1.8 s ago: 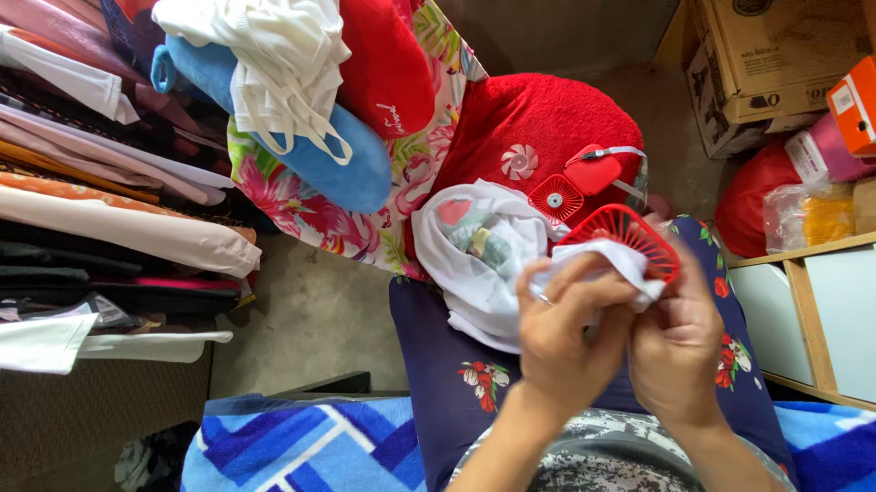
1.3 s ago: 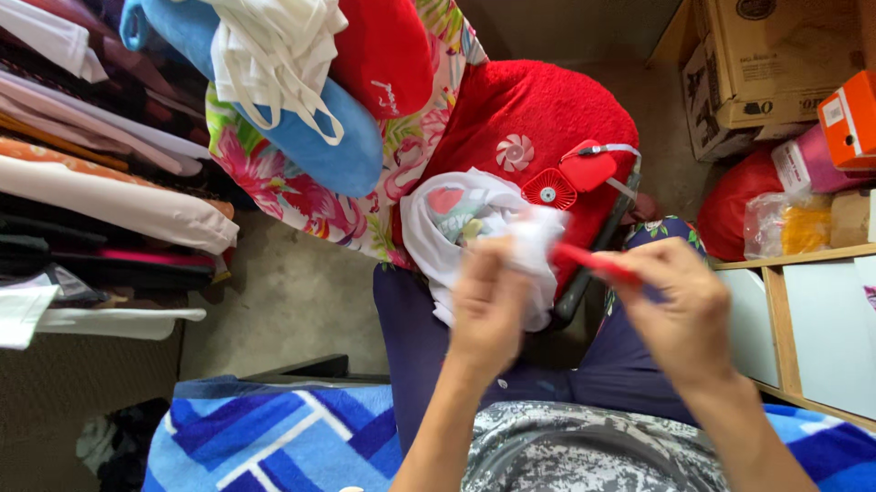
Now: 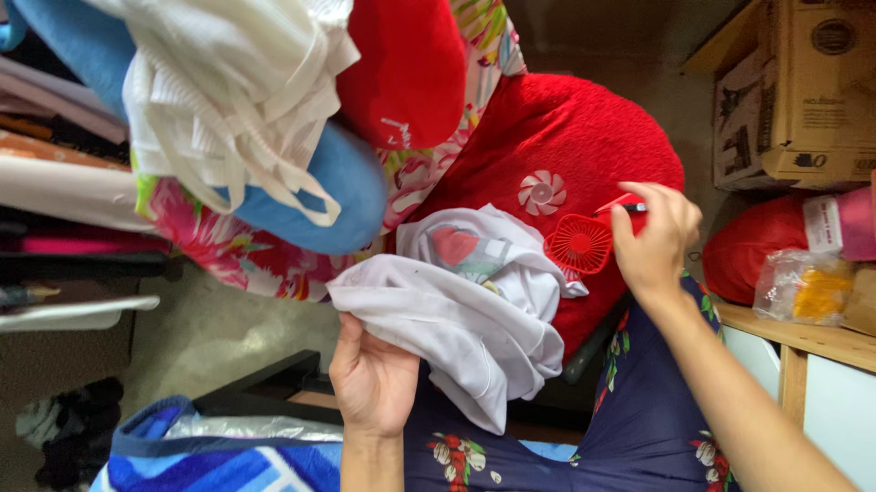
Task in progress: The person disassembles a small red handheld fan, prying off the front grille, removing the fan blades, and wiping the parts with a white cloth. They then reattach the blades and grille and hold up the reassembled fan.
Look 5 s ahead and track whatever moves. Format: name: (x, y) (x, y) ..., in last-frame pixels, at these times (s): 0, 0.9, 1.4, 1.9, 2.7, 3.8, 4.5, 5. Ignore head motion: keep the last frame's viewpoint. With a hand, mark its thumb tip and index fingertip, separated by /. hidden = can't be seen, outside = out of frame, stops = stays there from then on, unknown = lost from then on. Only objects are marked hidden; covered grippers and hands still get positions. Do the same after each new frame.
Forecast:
white printed cloth: (458, 307) (493, 309) (490, 321) (489, 328) (491, 337) (500, 377) (495, 360) (494, 342)
translucent fan blades: (542, 193) (580, 311) (611, 408) (616, 444) (629, 419) outside outside (645, 399)
left hand: (343, 315)/(366, 280) (573, 367)/(583, 348) (578, 379)/(565, 370) (573, 394)/(572, 375) (502, 381)/(517, 352) (588, 476)/(584, 459) (555, 457)/(564, 458) (490, 370)/(494, 344)
right hand: (599, 190)/(612, 164) (606, 373)/(613, 342) (611, 392)/(615, 368) (624, 418)/(632, 400) (658, 404)/(655, 371) outside (654, 488)/(662, 472) (678, 392)/(675, 367)

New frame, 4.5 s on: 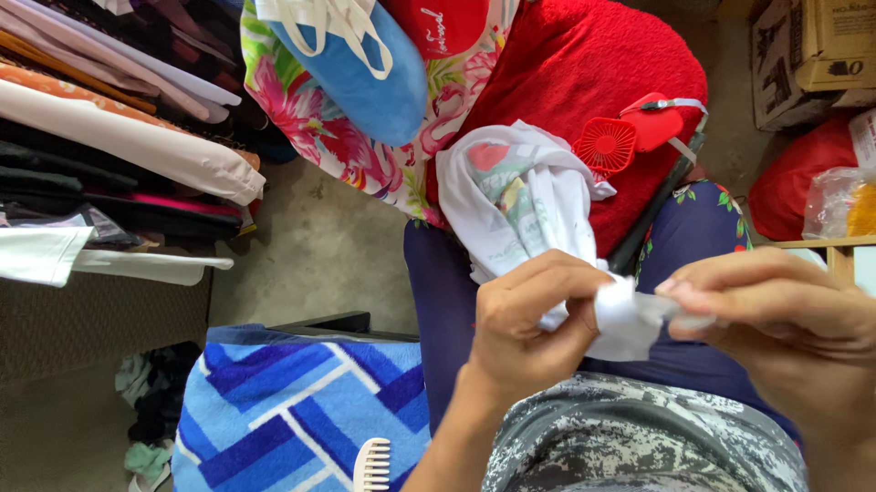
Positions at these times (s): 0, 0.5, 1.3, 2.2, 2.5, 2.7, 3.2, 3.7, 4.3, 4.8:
white printed cloth: (527, 219) (527, 214) (518, 207) (528, 224) (528, 224) (525, 210) stops
translucent fan blades: (667, 310) (669, 239) (642, 241) (646, 230) (667, 218) (698, 219) (667, 228) (650, 244) (651, 235) (651, 229)
left hand: (587, 302)/(594, 296) (523, 238)/(527, 219) (632, 252)/(629, 243) (584, 252)/(599, 257) (584, 241)/(603, 259) (620, 309)/(617, 270) (642, 268)/(636, 242) (624, 255)/(647, 231) (618, 260)/(630, 235) (637, 267)/(656, 245)
right hand: (685, 329)/(689, 301) (708, 255)/(703, 231) (688, 251)/(670, 243) (704, 237)/(698, 231) (727, 228)/(721, 226) (747, 209)/(734, 206) (710, 228)/(711, 235) (675, 238)/(682, 246) (669, 226)/(677, 228) (683, 220)/(697, 230)

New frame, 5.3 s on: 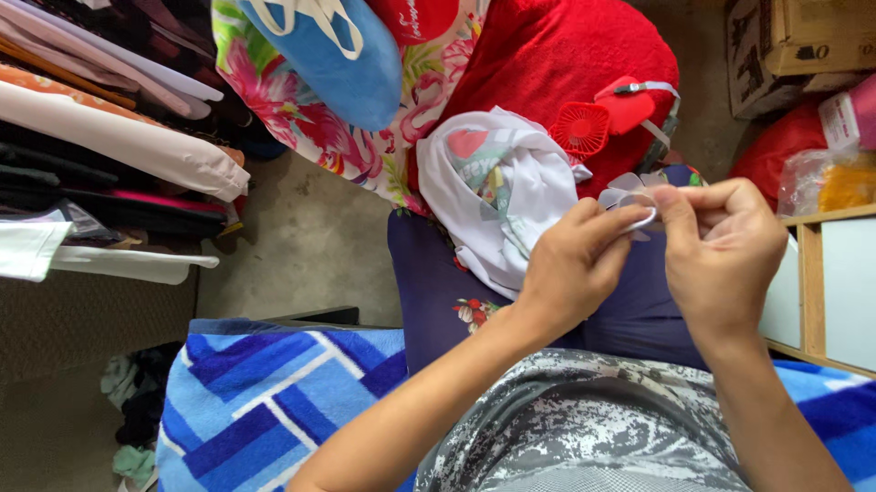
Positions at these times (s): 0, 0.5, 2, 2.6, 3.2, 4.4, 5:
translucent fan blades: (634, 204) (631, 205) (613, 225) (624, 207) (599, 223) (634, 200) (635, 196)
left hand: (628, 237)/(645, 211) (611, 229)/(623, 205) (590, 224)/(590, 190) (519, 221)/(513, 211) (556, 218)/(545, 200) (550, 211)/(551, 199) (554, 213)/(555, 189)
right hand: (665, 194)/(680, 203) (663, 190)/(673, 195) (616, 243)/(627, 237) (672, 202)/(664, 206) (629, 223)/(632, 225) (668, 210)/(674, 219) (661, 212)/(668, 201)

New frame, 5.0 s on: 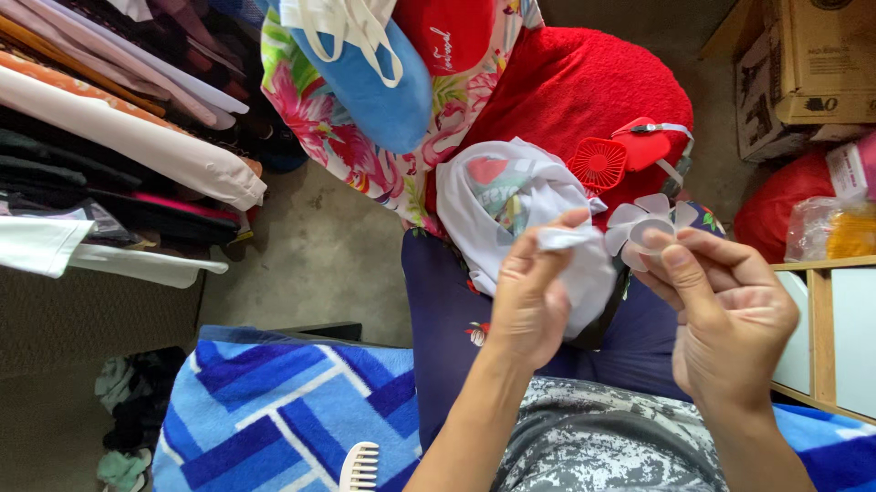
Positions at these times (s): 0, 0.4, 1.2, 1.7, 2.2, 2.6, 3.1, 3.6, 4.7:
translucent fan blades: (650, 232) (624, 241) (614, 241) (630, 240) (644, 232) (630, 237) (649, 242) (672, 224) (635, 275)
left hand: (570, 243)/(571, 221) (578, 239)/(571, 225) (602, 246)/(599, 218) (592, 236)/(583, 221) (572, 235)/(575, 231) (604, 243)/(603, 249) (605, 247)/(598, 238) (610, 260)/(615, 243) (557, 229)/(535, 212)
right hand: (677, 250)/(683, 239) (645, 262)/(656, 255) (626, 274)/(635, 267) (650, 258)/(661, 252) (669, 247)/(672, 235) (649, 264)/(652, 254) (670, 258)/(660, 249) (688, 247)/(695, 238) (639, 289)/(637, 269)

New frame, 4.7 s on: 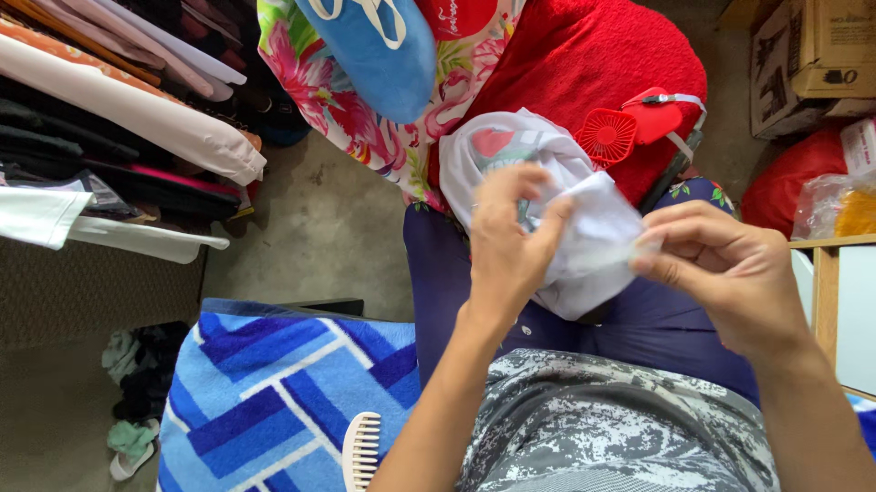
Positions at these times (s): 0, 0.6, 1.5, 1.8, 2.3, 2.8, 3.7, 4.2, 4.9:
translucent fan blades: (641, 250) (586, 214) (621, 228) (632, 229) (633, 233) (615, 237) (634, 226) (625, 240) (644, 227)
left hand: (563, 202)/(541, 184) (613, 301)/(626, 288) (580, 251)/(587, 232) (583, 241)/(588, 227) (605, 265)/(607, 252) (597, 257)/(591, 234) (603, 257)/(609, 240) (588, 246)/(607, 236) (617, 249)/(620, 241)
right hand: (644, 264)/(643, 244) (618, 224)/(608, 213) (638, 253)/(640, 239) (654, 241)/(650, 228) (672, 237)/(662, 230) (623, 252)/(635, 247) (650, 251)/(648, 244) (650, 250)/(640, 236) (665, 245)/(652, 232)

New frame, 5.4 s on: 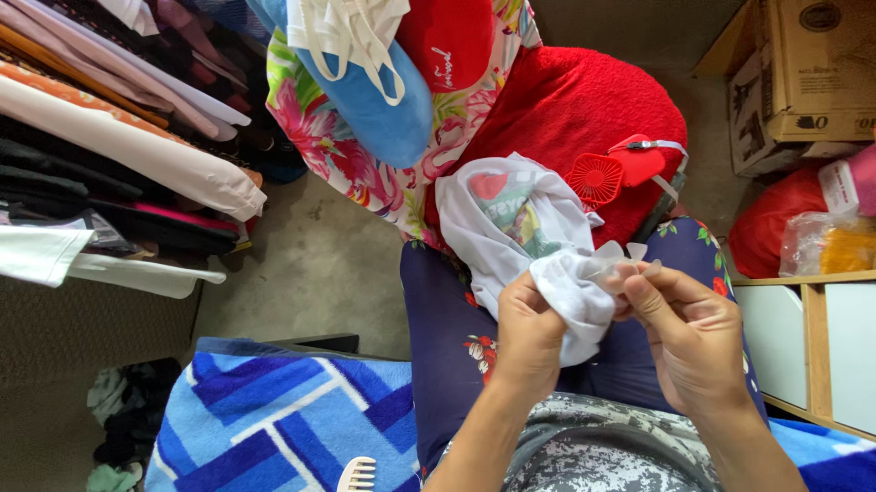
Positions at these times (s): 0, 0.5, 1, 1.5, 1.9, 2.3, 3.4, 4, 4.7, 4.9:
translucent fan blades: (620, 269) (641, 254) (651, 250) (655, 252) (632, 257) (622, 260) (632, 270) (626, 263) (621, 261) (637, 259)
left hand: (590, 295)/(589, 273) (565, 278)/(570, 257) (618, 323)/(626, 307) (610, 323)/(620, 296) (599, 308)/(601, 291) (582, 281)/(577, 258) (546, 265)/(566, 260) (544, 270)/(558, 255) (569, 271)/(581, 262) (539, 271)/(547, 260)
right hand: (640, 285)/(627, 272) (666, 262)/(646, 266) (670, 273)/(671, 267) (678, 271)/(645, 265) (636, 283)/(634, 276) (634, 291)/(623, 281) (652, 272)/(618, 275) (647, 281)/(615, 283) (644, 274)/(628, 279) (652, 276)/(644, 278)

